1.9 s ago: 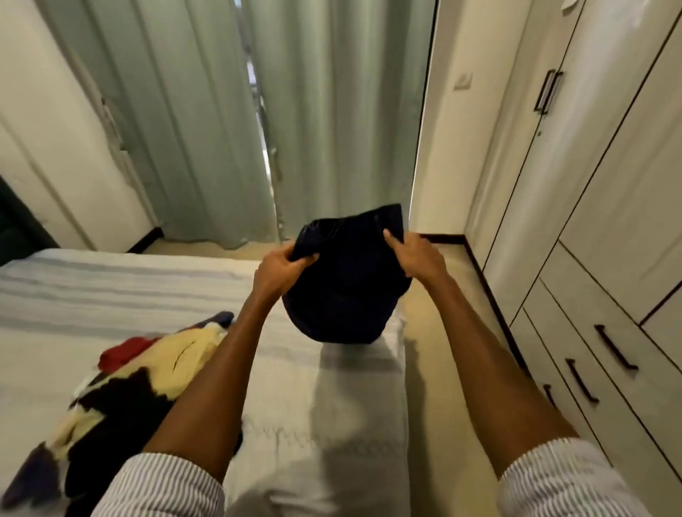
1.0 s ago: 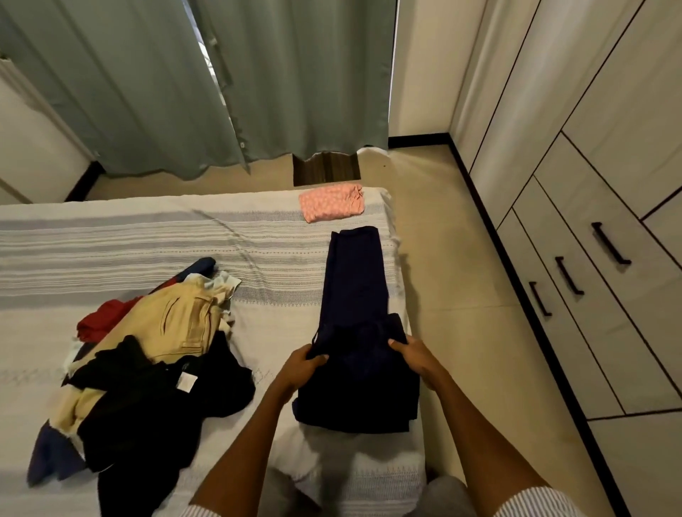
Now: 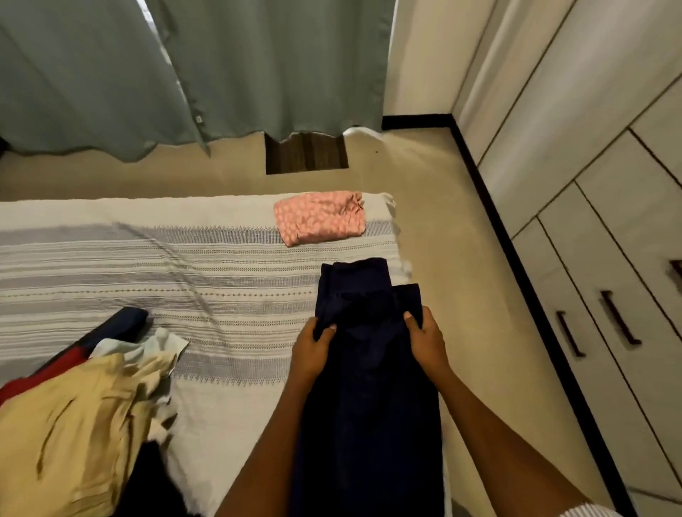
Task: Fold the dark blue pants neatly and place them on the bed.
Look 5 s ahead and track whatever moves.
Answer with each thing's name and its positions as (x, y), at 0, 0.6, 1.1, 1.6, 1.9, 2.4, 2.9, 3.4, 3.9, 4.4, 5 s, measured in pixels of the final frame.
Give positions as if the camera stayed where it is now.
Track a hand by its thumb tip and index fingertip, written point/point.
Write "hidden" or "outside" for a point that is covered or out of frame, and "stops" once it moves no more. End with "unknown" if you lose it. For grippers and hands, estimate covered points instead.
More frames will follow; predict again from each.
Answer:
dark blue pants: (369, 389) (356, 374) (355, 367) (357, 392) (361, 451) outside outside (365, 434) (366, 463) (369, 450) (270, 260)
left hand: (333, 324)/(332, 318) (344, 346)/(341, 327) (329, 394)/(322, 367) (326, 487)/(322, 456) outside outside outside (321, 418)/(302, 410) outside/(353, 477) outside/(341, 497) (207, 247)/(211, 234)
right hand: (406, 312)/(407, 306) (351, 354)/(356, 331) (363, 380)/(369, 351) (384, 488)/(381, 446) outside/(411, 515) outside outside (413, 404)/(421, 402) outside/(389, 485) outside/(402, 489) (284, 240)/(277, 231)

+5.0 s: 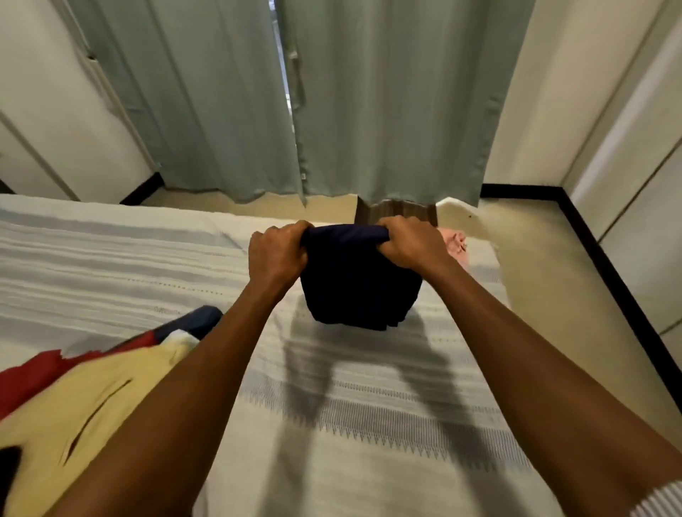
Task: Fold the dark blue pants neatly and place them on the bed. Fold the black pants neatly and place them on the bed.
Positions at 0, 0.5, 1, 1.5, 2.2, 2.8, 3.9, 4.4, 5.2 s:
dark blue pants: (359, 275) (319, 251) stops
left hand: (301, 237)/(308, 226) (287, 283)/(289, 256) (296, 324)/(287, 308) (260, 415)/(261, 395) outside outside unknown
right hand: (384, 246)/(376, 237) (340, 279)/(335, 251) (328, 325)/(335, 302) (302, 423)/(310, 391) outside outside unknown

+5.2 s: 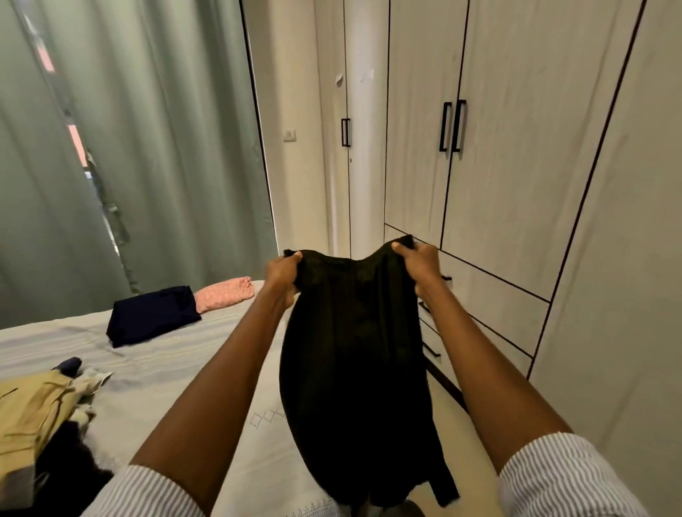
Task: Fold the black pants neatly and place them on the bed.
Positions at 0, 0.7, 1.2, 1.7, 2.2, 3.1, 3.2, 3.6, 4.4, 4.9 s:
black pants with white stripe: (357, 373) (308, 326) (257, 374) (200, 333) (206, 386) (216, 370) (218, 386) (228, 459) (233, 438) (226, 422)
left hand: (303, 256)/(306, 259) (280, 279)/(254, 266) (215, 281)/(214, 244) (158, 283)/(158, 275) (141, 308)/(151, 292) (187, 431)/(185, 422) (196, 458)/(194, 441) (201, 476)/(199, 483) (194, 412)/(187, 419) (222, 451)/(214, 426)
right hand: (390, 247)/(392, 249) (318, 251)/(302, 244) (279, 249)/(278, 251) (224, 243)/(234, 255) (216, 262)/(223, 265) (241, 373)/(254, 367) (249, 401)/(264, 400) (256, 432)/(273, 445) (260, 386)/(269, 386) (222, 444)/(234, 418)

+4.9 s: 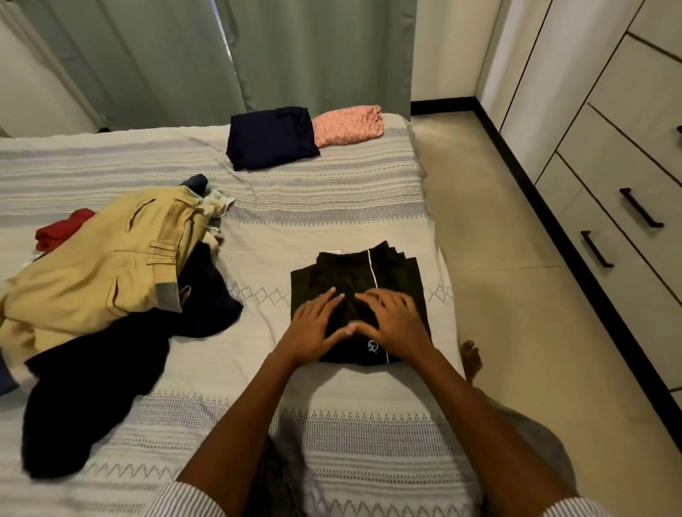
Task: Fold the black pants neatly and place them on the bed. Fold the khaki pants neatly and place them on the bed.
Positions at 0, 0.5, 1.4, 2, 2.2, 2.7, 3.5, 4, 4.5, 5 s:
black pants with white stripe: (357, 301) (359, 397) (354, 303) (356, 303) (370, 177) (359, 17) (387, 161) stops
khaki pants: (112, 261) (112, 261) (112, 261) (112, 261) (112, 261) (112, 261) (112, 261) (112, 261) (127, 265) (135, 257)
left hand: (349, 329)/(340, 294) (307, 368)/(304, 357) (351, 336)/(333, 292) (333, 310)/(323, 288) (315, 221)/(318, 208) (322, 127)/(326, 109) (321, 188)/(319, 184) (298, 276)/(297, 272) (176, 304)/(137, 299) (124, 221)/(142, 206)
right hand: (351, 325)/(362, 293) (413, 355)/(404, 336) (358, 310)/(365, 281) (388, 296)/(378, 269) (386, 229)/(381, 223) (377, 121)/(367, 100) (349, 198)/(346, 188) (315, 296)/(322, 276) (249, 347)/(247, 340) (228, 268)/(234, 216)

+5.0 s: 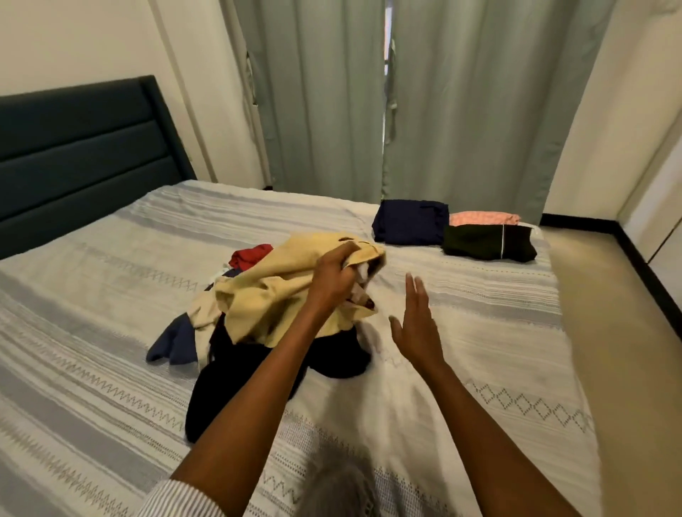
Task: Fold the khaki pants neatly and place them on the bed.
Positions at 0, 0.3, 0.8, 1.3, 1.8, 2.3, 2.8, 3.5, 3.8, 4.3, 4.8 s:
khaki pants: (293, 286) (355, 325) (570, 294) outside outside hidden hidden outside outside outside outside
left hand: (355, 266)/(366, 258) (412, 286)/(429, 279) (545, 273)/(557, 256) outside outside unknown
right hand: (390, 321)/(410, 281) (470, 276)/(464, 263) outside outside unknown

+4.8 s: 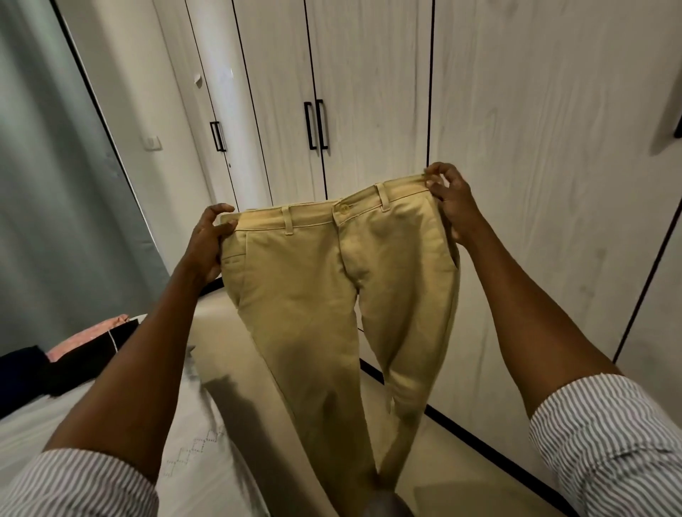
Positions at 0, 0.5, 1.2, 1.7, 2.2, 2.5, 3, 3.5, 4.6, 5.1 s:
khaki pants: (343, 293) (348, 335) (339, 309) (285, 347) (264, 371) (252, 343) (237, 370) (68, 200) outside (124, 508)
left hand: (235, 226)/(235, 214) (317, 237)/(332, 232) (307, 253)/(297, 232) (261, 238)/(254, 254) (205, 321)/(209, 322) (193, 292)/(199, 311) (174, 319)/(183, 322) outside outside (42, 496)/(51, 508)
right hand: (430, 187)/(424, 177) (346, 222)/(344, 227) (360, 214)/(348, 206) (316, 255)/(315, 256) (260, 265)/(258, 268) (269, 271)/(264, 256) (250, 276)/(248, 279) (96, 137)/(101, 144) (188, 501)/(193, 500) (159, 422)/(159, 417)

